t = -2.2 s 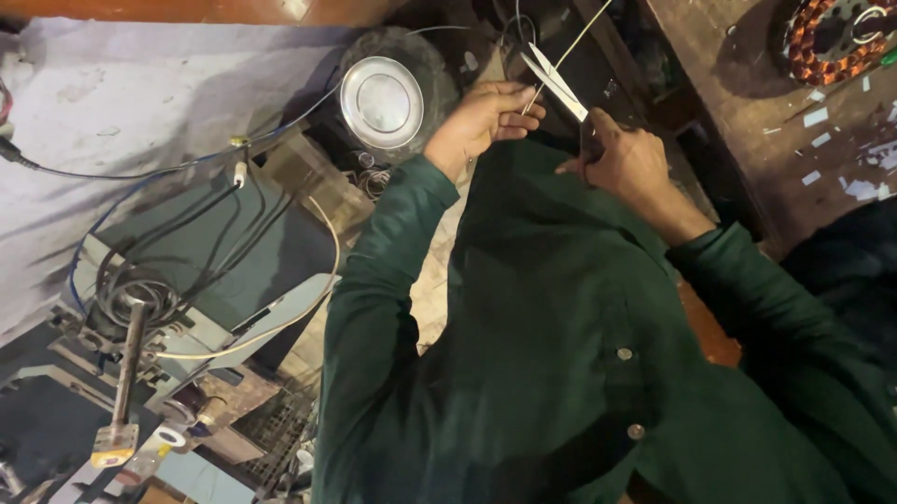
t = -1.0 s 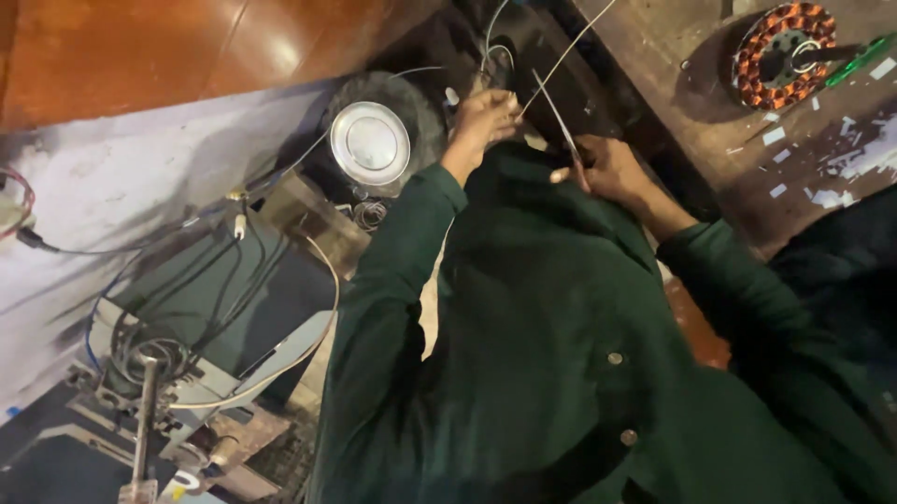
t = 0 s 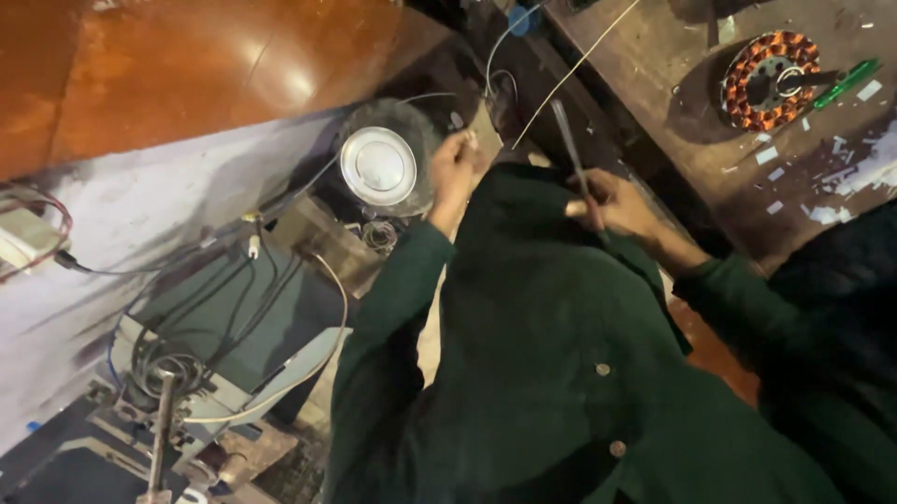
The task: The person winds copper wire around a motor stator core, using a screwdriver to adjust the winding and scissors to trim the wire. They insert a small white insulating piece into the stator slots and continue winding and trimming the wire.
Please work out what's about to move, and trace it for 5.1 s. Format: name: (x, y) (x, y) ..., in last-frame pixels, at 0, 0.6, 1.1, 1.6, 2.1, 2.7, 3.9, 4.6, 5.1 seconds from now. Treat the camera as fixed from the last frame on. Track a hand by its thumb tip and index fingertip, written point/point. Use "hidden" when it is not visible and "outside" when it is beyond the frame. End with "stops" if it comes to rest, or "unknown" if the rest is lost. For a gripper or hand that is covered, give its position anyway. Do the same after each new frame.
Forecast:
metal scissors with brown handles: (577, 165) (551, 164) (532, 166) (584, 185) (824, 173) (834, 185) stops
long cream insulating sleeve: (580, 62) (557, 76) (561, 86) (605, 52) outside stops
short cream sleeve piece: (471, 140) (507, 158) (543, 170) (580, 183) (619, 197) hidden (637, 186) (706, 170) (720, 174)
left hand: (479, 130)/(478, 123) (516, 139)/(524, 136) (507, 152)/(509, 152) (531, 166)/(536, 157) (615, 201)/(618, 194) (778, 159)/(781, 140) (632, 188)/(635, 187) (716, 178)/(712, 175) (734, 177)/(734, 176)
right hand: (566, 213)/(563, 184) (542, 209)/(566, 197) (536, 208)/(539, 180) (575, 225)/(566, 191) (753, 202)/(786, 185) (740, 230)/(758, 222) (690, 223)/(698, 218) (733, 183)/(734, 181) (715, 186)/(730, 179)

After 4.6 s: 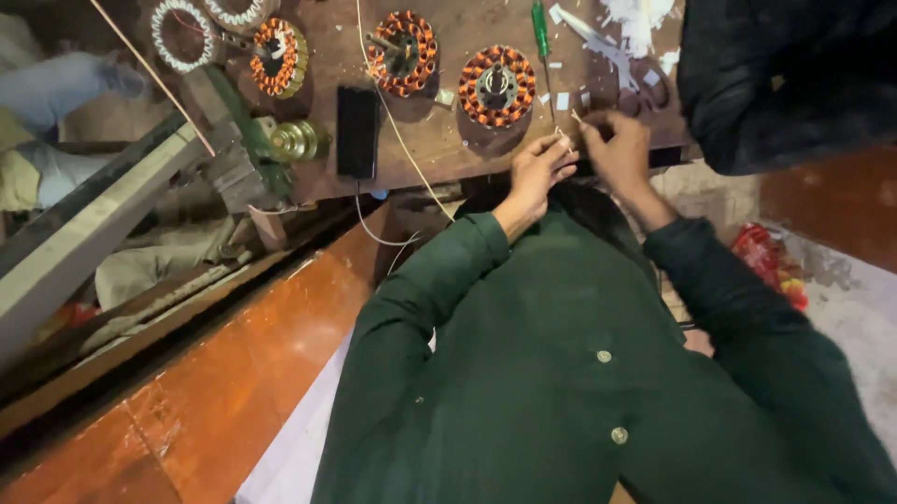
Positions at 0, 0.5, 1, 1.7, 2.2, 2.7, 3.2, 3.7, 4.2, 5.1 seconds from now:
short cream sleeve piece: (559, 134) (572, 125) (573, 125) hidden hidden (534, 129) (566, 100) (565, 99) (553, 107) (537, 89)
left hand: (568, 133)/(570, 129) (578, 119)/(583, 114) (575, 117)/(580, 113) (516, 155)/(500, 126) (522, 166)/(530, 154) (526, 138)/(529, 119) (537, 128)/(534, 123) (535, 129)/(533, 126) (523, 137)/(519, 125) (525, 109)/(521, 99)
right hand: (587, 118)/(590, 113) (580, 133)/(584, 118) (581, 133)/(587, 115) (587, 130)/(590, 127) (521, 129)/(522, 111) (538, 127)/(540, 123) (566, 98)/(560, 102) (562, 97)/(558, 99) (543, 113)/(541, 109) (545, 84)/(544, 81)

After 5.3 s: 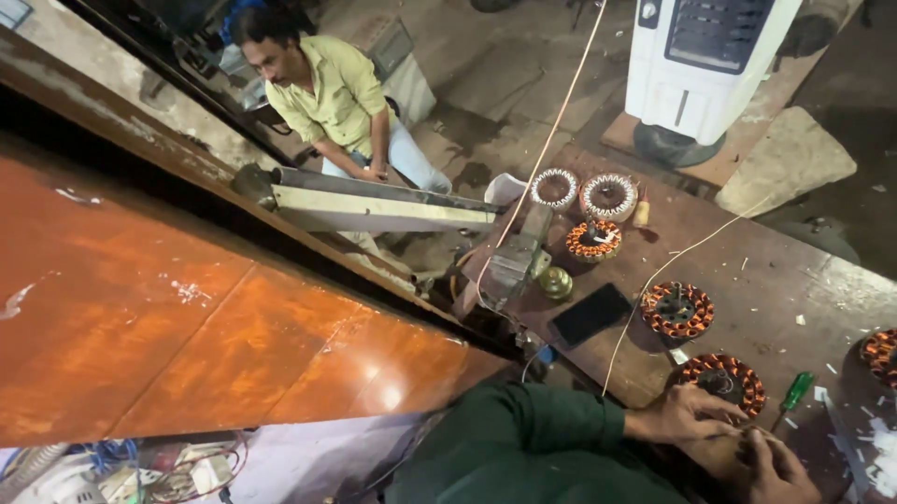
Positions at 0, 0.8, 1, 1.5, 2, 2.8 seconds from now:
left hand: (743, 436)/(749, 420) (724, 445)/(733, 419) (724, 434)/(726, 427) (722, 406)/(722, 406) (734, 372)/(732, 376) (688, 411)/(694, 388)
right hand: (753, 423)/(749, 420) (735, 438)/(738, 435) (718, 438)/(726, 425) (722, 429)/(730, 420) (759, 420)/(763, 415) (732, 448)/(739, 447)

